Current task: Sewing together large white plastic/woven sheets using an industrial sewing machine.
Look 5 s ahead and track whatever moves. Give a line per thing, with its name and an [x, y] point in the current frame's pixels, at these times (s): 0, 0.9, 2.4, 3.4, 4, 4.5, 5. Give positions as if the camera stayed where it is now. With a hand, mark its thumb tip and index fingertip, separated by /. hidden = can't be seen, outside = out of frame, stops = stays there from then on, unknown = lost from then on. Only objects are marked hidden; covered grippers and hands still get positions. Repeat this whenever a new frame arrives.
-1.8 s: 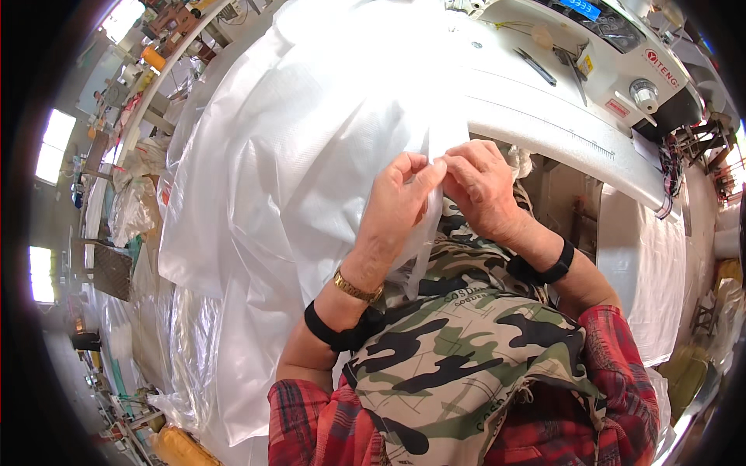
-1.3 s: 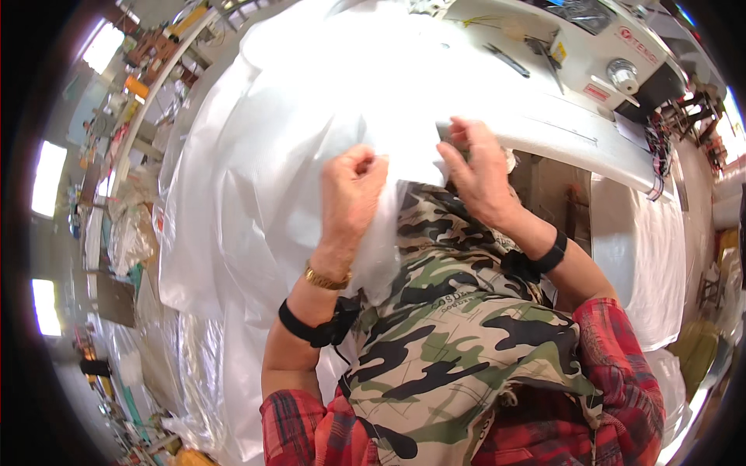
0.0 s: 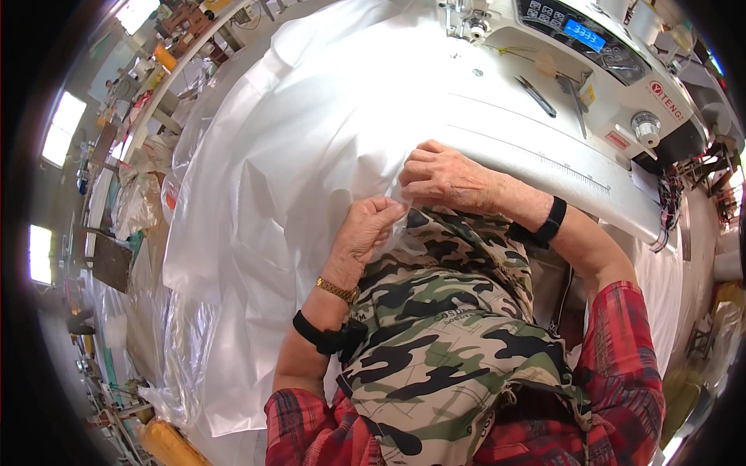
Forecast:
large white woven plastic sheet with clear liner: [297, 175] [285, 192] [330, 96] [319, 95] [316, 94] [314, 99] [296, 106]
left hand: [405, 207]/[402, 212] [394, 194]/[398, 171] [432, 112]/[426, 116] [433, 91]/[431, 90] [432, 96]/[428, 97] [434, 90]/[429, 93] [413, 46]/[409, 46]
right hand: [418, 206]/[414, 197] [423, 156]/[423, 148] [439, 101]/[447, 80] [450, 89]/[441, 87] [461, 92]/[447, 86] [458, 88]/[450, 85] [462, 87]/[457, 77]

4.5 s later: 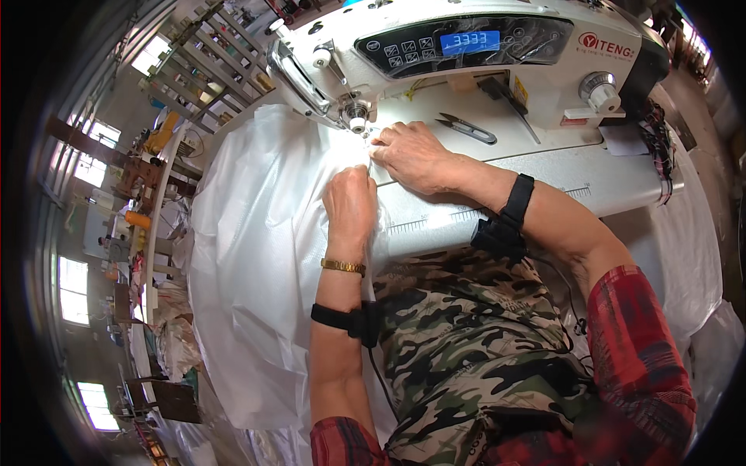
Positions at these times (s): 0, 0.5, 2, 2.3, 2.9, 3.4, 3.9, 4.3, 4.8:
large white woven plastic sheet with clear liner: [266, 250] [254, 266] [269, 305] [265, 311] [260, 317] [215, 328] [262, 324] [295, 316] [311, 308]
left hand: [365, 179]/[361, 183] [314, 159]/[313, 157] [190, 330]/[166, 322] [432, 364]/[432, 352] [335, 412]/[321, 405] [141, 437]/[131, 436] [161, 394]/[153, 394] [302, 380]/[306, 381] [359, 325]/[334, 310]
right hand: [385, 162]/[378, 158] [388, 159]/[379, 148] [388, 288]/[392, 270] [325, 312]/[324, 312] [324, 333]/[322, 316] [319, 317]/[324, 314] [399, 395]/[386, 383] [401, 318]/[413, 306] [441, 305]/[440, 309]

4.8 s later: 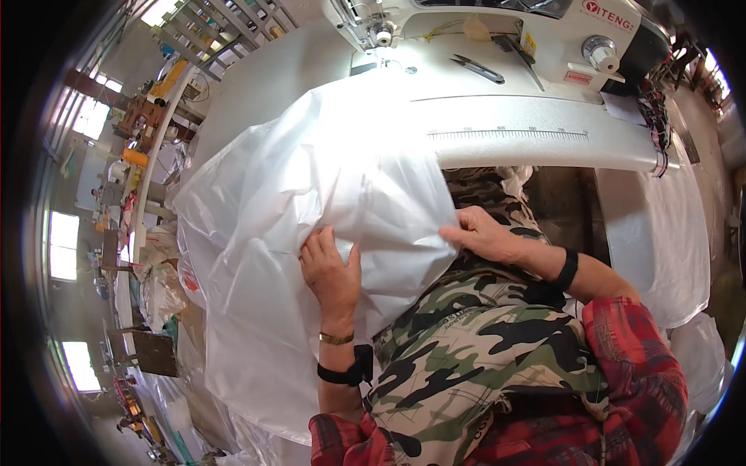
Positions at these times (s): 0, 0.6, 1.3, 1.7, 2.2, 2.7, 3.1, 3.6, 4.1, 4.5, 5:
large white woven plastic sheet with clear liner: [309, 221] [296, 226] [303, 227] [309, 237] [319, 229] [311, 224] [305, 240] [306, 233] [292, 220] [294, 216] [287, 206]
left hand: [354, 248]/[331, 228] [338, 259]/[336, 257] [331, 282]/[332, 280] [382, 270]/[380, 272] [379, 262]/[378, 270] [349, 259]/[350, 256] [402, 263]/[401, 265] [375, 255]/[374, 261] [388, 261]/[383, 262] [395, 251]/[391, 249] [312, 100]/[317, 98]
right hand: [442, 227]/[439, 236] [399, 224]/[402, 210] [387, 257]/[392, 263] [395, 303]/[408, 301] [396, 316]/[404, 307] [437, 220]/[437, 218] [413, 279]/[421, 271] [409, 250]/[408, 238] [365, 272]/[355, 261] [398, 177]/[391, 166] [397, 185]/[402, 174]

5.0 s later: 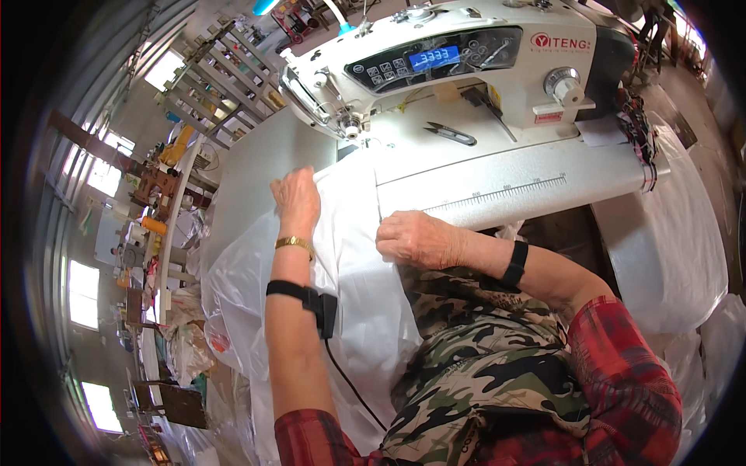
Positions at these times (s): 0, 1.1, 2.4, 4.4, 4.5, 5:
left hand: [308, 184]/[312, 181] [374, 174]/[361, 179] [365, 173]/[370, 169] [370, 176]/[367, 172] [370, 176]/[366, 172] [367, 170]/[364, 167]
right hand: [390, 260]/[393, 250] [386, 263]/[391, 253] [372, 156]/[370, 157] [377, 172]/[379, 166] [377, 172]/[379, 167] [381, 164]/[384, 161]

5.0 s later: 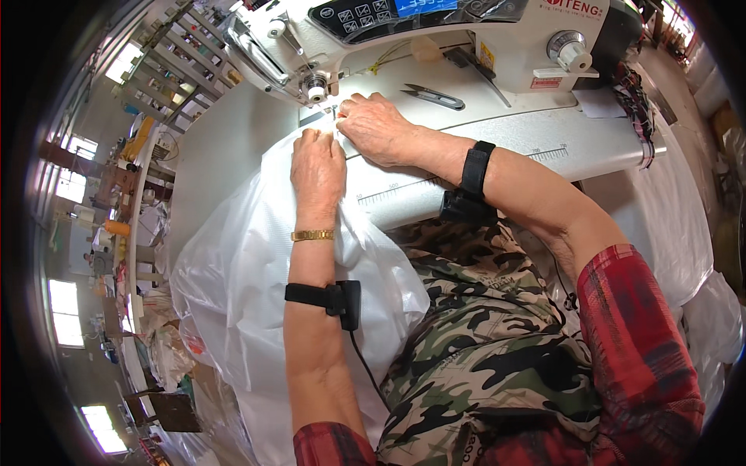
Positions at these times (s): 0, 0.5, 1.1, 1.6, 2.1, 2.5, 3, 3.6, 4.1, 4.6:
large white woven plastic sheet with clear liner: [270, 274] [271, 287] [295, 310] [300, 318] [297, 329] [294, 328] [291, 329] [295, 337] [292, 321] [257, 305]
left hand: [335, 142]/[331, 139] [334, 142]/[332, 143] [387, 299]/[380, 299] [388, 311]/[387, 313] [370, 320]/[372, 319] [359, 316]/[368, 319] [360, 318]/[359, 324] [392, 317]/[392, 308] [390, 309]/[395, 313] [325, 331]/[322, 331]
right hand: [351, 134]/[353, 131] [356, 159]/[355, 156] [419, 288]/[426, 283] [428, 294]/[439, 282] [404, 370]/[413, 366] [391, 364]/[382, 344] [405, 315]/[405, 303] [423, 299]/[430, 298] [420, 341]/[410, 333] [310, 346]/[303, 336]

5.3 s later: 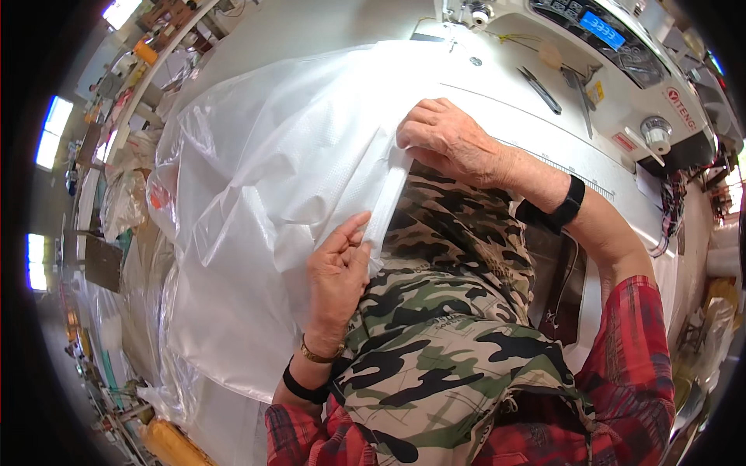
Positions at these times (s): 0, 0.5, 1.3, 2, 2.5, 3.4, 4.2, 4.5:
large white woven plastic sheet with clear liner: [280, 198] [265, 198] [275, 181] [294, 164] [299, 131] [299, 163] [305, 156] [308, 150]
left hand: [369, 248]/[369, 221] [374, 218]/[368, 209] [347, 214]/[349, 198] [403, 220]/[403, 220] [422, 147]/[413, 149] [369, 257]/[371, 224] [227, 168]/[217, 167] [322, 233]/[312, 228]
right hand: [408, 154]/[407, 145] [407, 167]/[410, 153] [429, 87]/[437, 76] [435, 96]/[445, 75] [430, 97]/[444, 74] [454, 85]/[454, 75] [417, 276]/[418, 266] [424, 235]/[426, 231]

